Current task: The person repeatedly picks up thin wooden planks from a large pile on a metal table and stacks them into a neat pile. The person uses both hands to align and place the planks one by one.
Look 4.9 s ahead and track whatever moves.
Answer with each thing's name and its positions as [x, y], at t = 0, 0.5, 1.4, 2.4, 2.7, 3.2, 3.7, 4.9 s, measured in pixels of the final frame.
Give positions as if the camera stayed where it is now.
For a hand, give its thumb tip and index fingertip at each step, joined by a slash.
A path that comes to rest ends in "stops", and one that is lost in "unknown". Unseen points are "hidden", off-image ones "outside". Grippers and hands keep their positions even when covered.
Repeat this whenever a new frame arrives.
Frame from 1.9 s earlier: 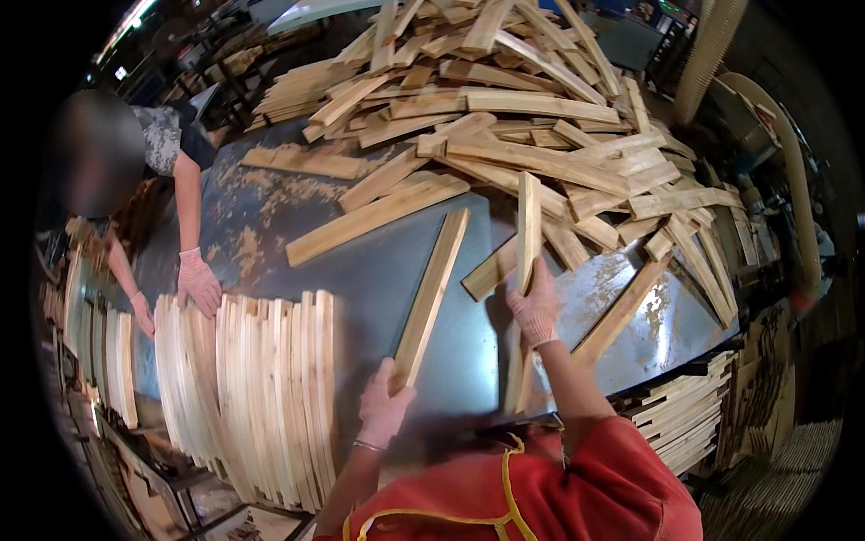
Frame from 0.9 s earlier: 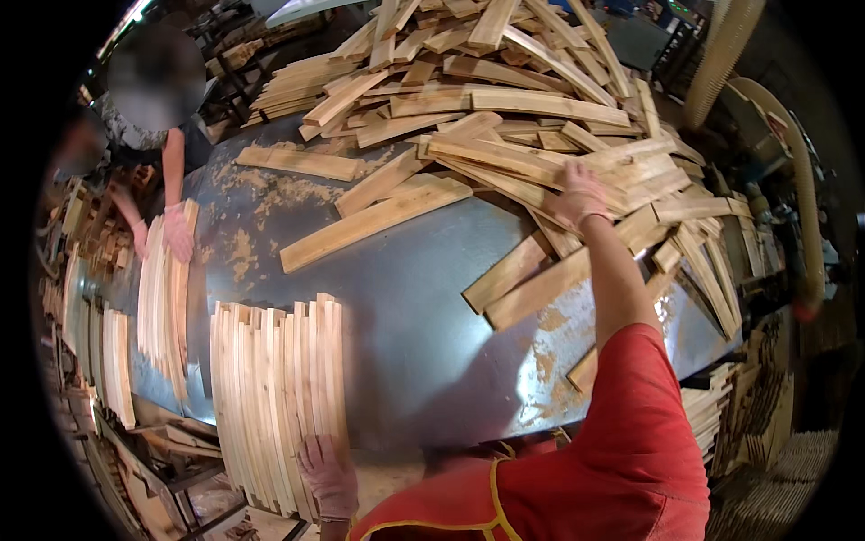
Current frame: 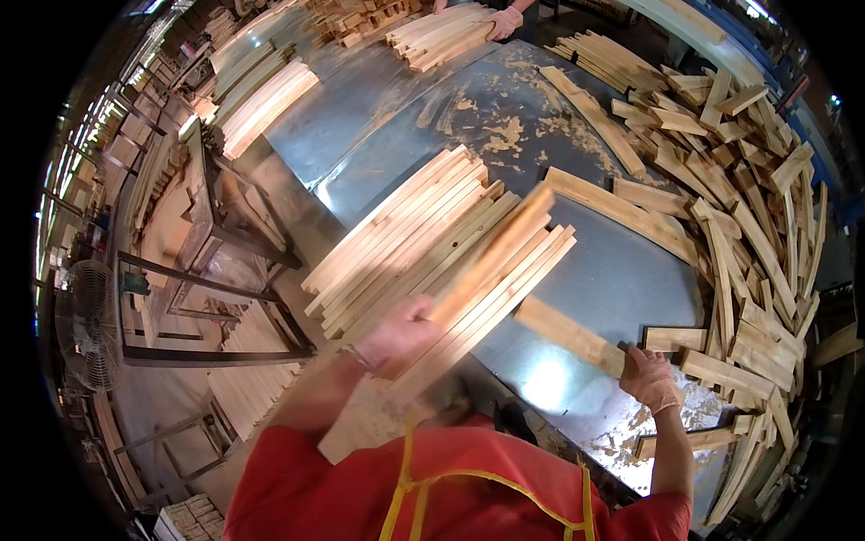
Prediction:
thin wooden plank: [466, 281] [398, 265] [398, 265] [398, 265] [398, 265] hidden hidden hidden
thin wooden plank: [574, 338] [557, 335] [501, 326] hidden hidden hidden hidden hidden
thin wooden plank: [726, 375] [726, 375] [645, 329] [406, 321] [444, 279] [414, 250] hidden hidden
bundle of wooden planks: hidden hidden hidden hidden hidden [455, 259] [373, 192] [410, 213]
left hand: [436, 327]/[430, 322] [451, 351]/[447, 305] [381, 378]/[391, 386] [451, 357]/[467, 334] [420, 311]/[411, 300] [416, 302]/[402, 263] [317, 183]/[316, 165] [388, 207]/[375, 208]
right hand: [620, 380]/[633, 351] [536, 359]/[536, 345] [639, 360]/[631, 353] [520, 387]/[510, 343] [552, 339]/[578, 301] [490, 310]/[491, 311] [401, 227]/[411, 232] [418, 216]/[445, 218]

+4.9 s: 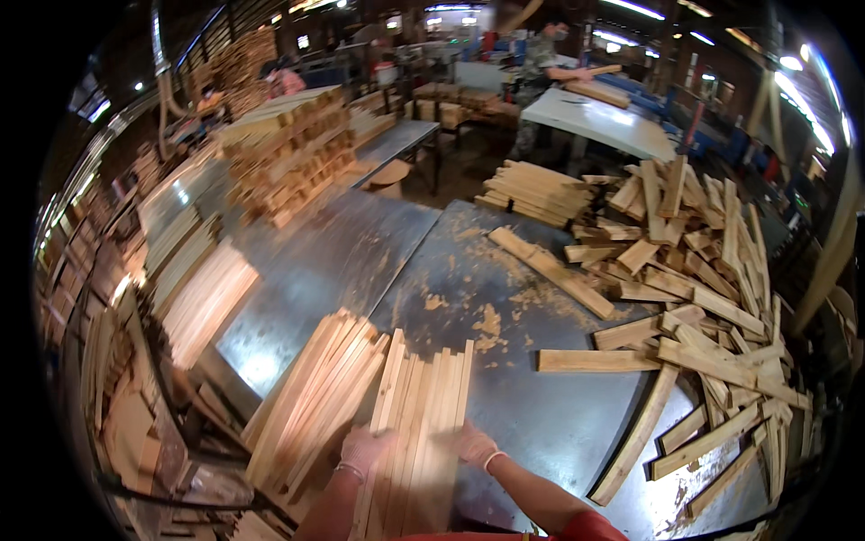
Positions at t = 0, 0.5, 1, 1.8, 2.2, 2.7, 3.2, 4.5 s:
bundle of wooden planks: [416, 433] [423, 342] [393, 441] [376, 429] stops
thin wooden plank: [635, 436] [635, 436] [635, 436] [628, 419] [559, 428] [437, 449] [421, 444] [421, 444]
thin wooden plank: hidden hidden hidden hidden hidden hidden [686, 400] [445, 453]
left hand: [394, 434]/[374, 431] [372, 392]/[359, 361] [338, 429]/[344, 404] [408, 489]/[406, 458] [405, 489]/[400, 454] [290, 429]/[278, 413] [307, 459]/[292, 432] [420, 500]/[408, 467]
right hand: [432, 439]/[449, 425] [460, 396]/[503, 351] [429, 470]/[450, 438] [597, 441]/[596, 407] [543, 417]/[545, 404] [423, 452]/[452, 435] [480, 457]/[481, 440] [443, 468]/[438, 460]

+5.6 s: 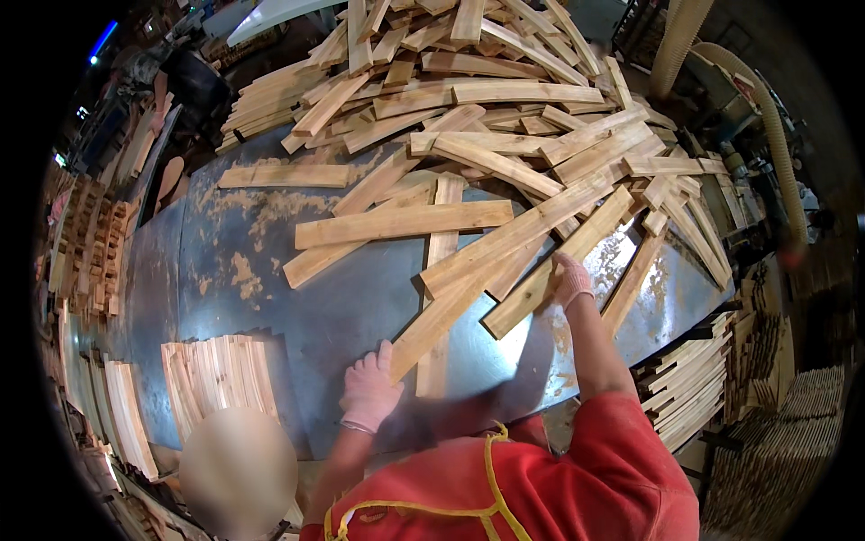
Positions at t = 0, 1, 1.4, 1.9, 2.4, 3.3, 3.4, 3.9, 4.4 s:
thin wooden plank: [453, 304] [267, 427] [273, 429] hidden hidden hidden hidden hidden hidden
thin wooden plank: [557, 264] [279, 420] [279, 432] [279, 432] hidden hidden hidden hidden hidden
thin wooden plank: [520, 233] [520, 233] [503, 226] [408, 374] [288, 412] [209, 433] [213, 438] [226, 460] hidden
thin wooden plank: hidden hidden [404, 223] [404, 223] [404, 223] [425, 259] [401, 268] [369, 310] [314, 403]
left hand: [403, 392]/[381, 349] [318, 472]/[284, 457] [343, 457]/[310, 430] [368, 428]/[345, 399] [325, 501]/[312, 496] [260, 502]/[232, 498] [264, 509]/[235, 507] [310, 488]/[272, 474] [315, 451]/[283, 432]
right hand: [553, 258]/[557, 255] [307, 465]/[308, 454] [505, 220]/[504, 228] [438, 346]/[423, 330] [356, 441]/[343, 425] [442, 278]/[423, 237] [418, 290]/[399, 254] [394, 356]/[377, 307] [337, 498]/[335, 483]

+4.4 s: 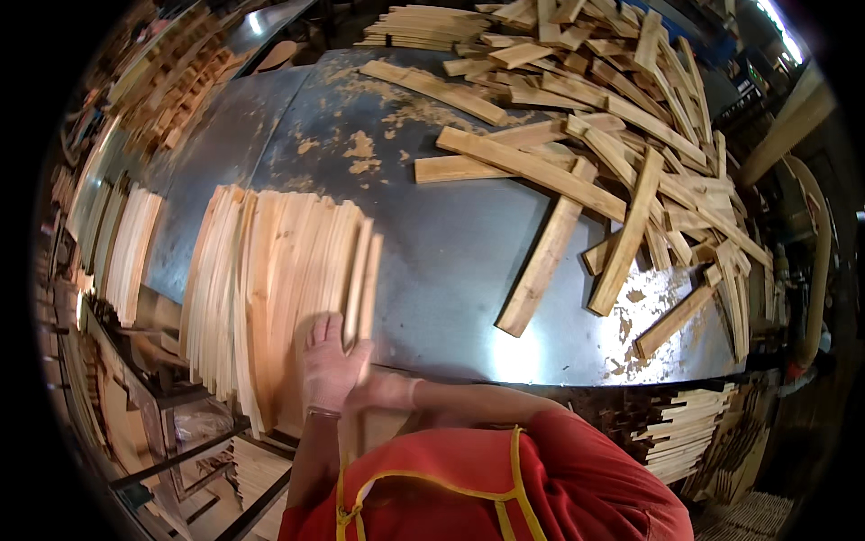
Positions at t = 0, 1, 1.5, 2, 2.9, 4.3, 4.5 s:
thin wooden plank: [365, 304] [351, 328] hidden hidden hidden hidden hidden
thin wooden plank: [626, 230] [584, 194] [344, 333] [344, 315] hidden hidden hidden
thin wooden plank: hidden hidden [483, 298] [397, 305] [359, 313] hidden hidden
thin wooden plank: [534, 169] [534, 169] [534, 169] [534, 169] [476, 259] [405, 267] [402, 294]
thin wooden plank: hidden [472, 211] [472, 211] [472, 211] [472, 211] [500, 266] [438, 291]
left hand: [359, 347]/[332, 314] [480, 317]/[446, 279] [368, 355]/[361, 326] [385, 337]/[370, 313] [365, 362]/[343, 331] [417, 358]/[386, 327] [406, 395]/[384, 365]
right hand: [354, 408]/[351, 393] [584, 247]/[600, 216] [470, 297]/[484, 266] [386, 331]/[395, 307] [467, 246]/[467, 250] [510, 290]/[498, 257] [431, 321]/[435, 297]

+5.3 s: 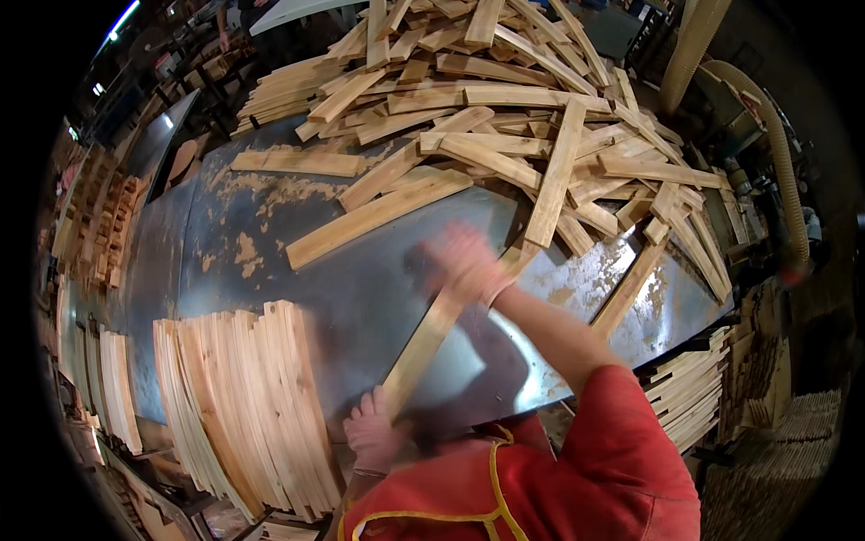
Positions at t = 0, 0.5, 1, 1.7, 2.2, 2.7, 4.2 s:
thin wooden plank: [439, 322] [403, 337] [305, 418] hidden hidden hidden hidden
thin wooden plank: [556, 172] [460, 259] [326, 381] [322, 390] hidden hidden hidden
thin wooden plank: [630, 288] [630, 288] [630, 288] [628, 302] [482, 350] [333, 375] [333, 375]
thin wooden plank: hidden hidden hidden [433, 232] [433, 232] [447, 219] hidden
left hand: [407, 425]/[372, 389] [406, 413]/[405, 392] [371, 462]/[337, 432] [424, 428]/[408, 386] [436, 420]/[422, 396] [362, 453]/[328, 432] [399, 426]/[366, 395]
right hand: [436, 277]/[428, 251] [459, 353]/[469, 318] [334, 419]/[346, 389] [607, 316]/[620, 312] [436, 438]/[416, 415] [435, 282]/[421, 254] [462, 342]/[447, 326]

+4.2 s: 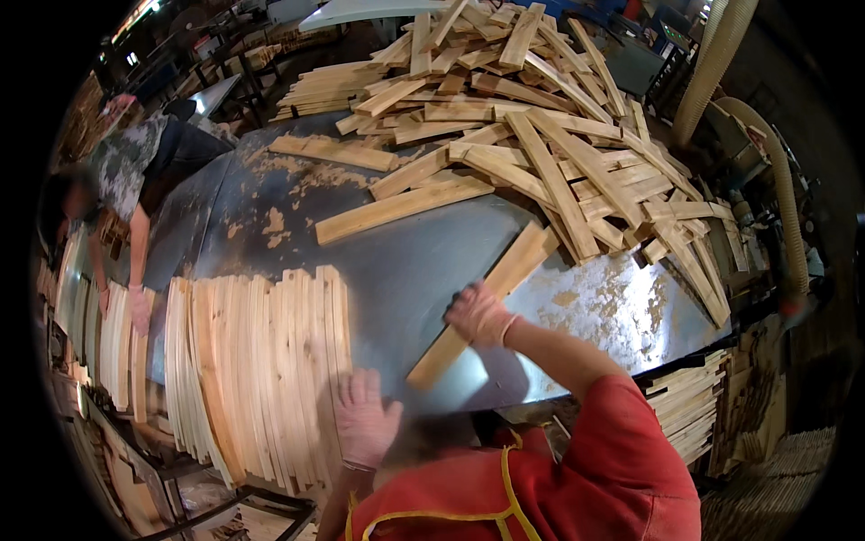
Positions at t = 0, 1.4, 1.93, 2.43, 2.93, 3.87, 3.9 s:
thin wooden plank: [480, 304] [367, 357] [367, 363] [367, 363] hidden hidden hidden
thin wooden plank: hidden [592, 273] [565, 293] [520, 335] [377, 391] hidden hidden
thin wooden plank: [588, 165] [588, 165] [588, 165] [579, 177] [411, 368] hidden hidden
bundle of wooden planks: hidden hidden hidden hidden [351, 399] [386, 362] [389, 358]
left hand: [396, 408]/[370, 372] [389, 413]/[353, 383] [463, 396]/[439, 357] [471, 411]/[452, 385] [408, 415]/[398, 415] [368, 377]/[343, 381] [379, 368]/[344, 371]
right hand: [466, 334]/[452, 318] [382, 388]/[387, 376] [531, 316]/[521, 301] [588, 230]/[586, 203] [411, 320]/[414, 322] [402, 331]/[409, 310] [402, 336]/[409, 312]

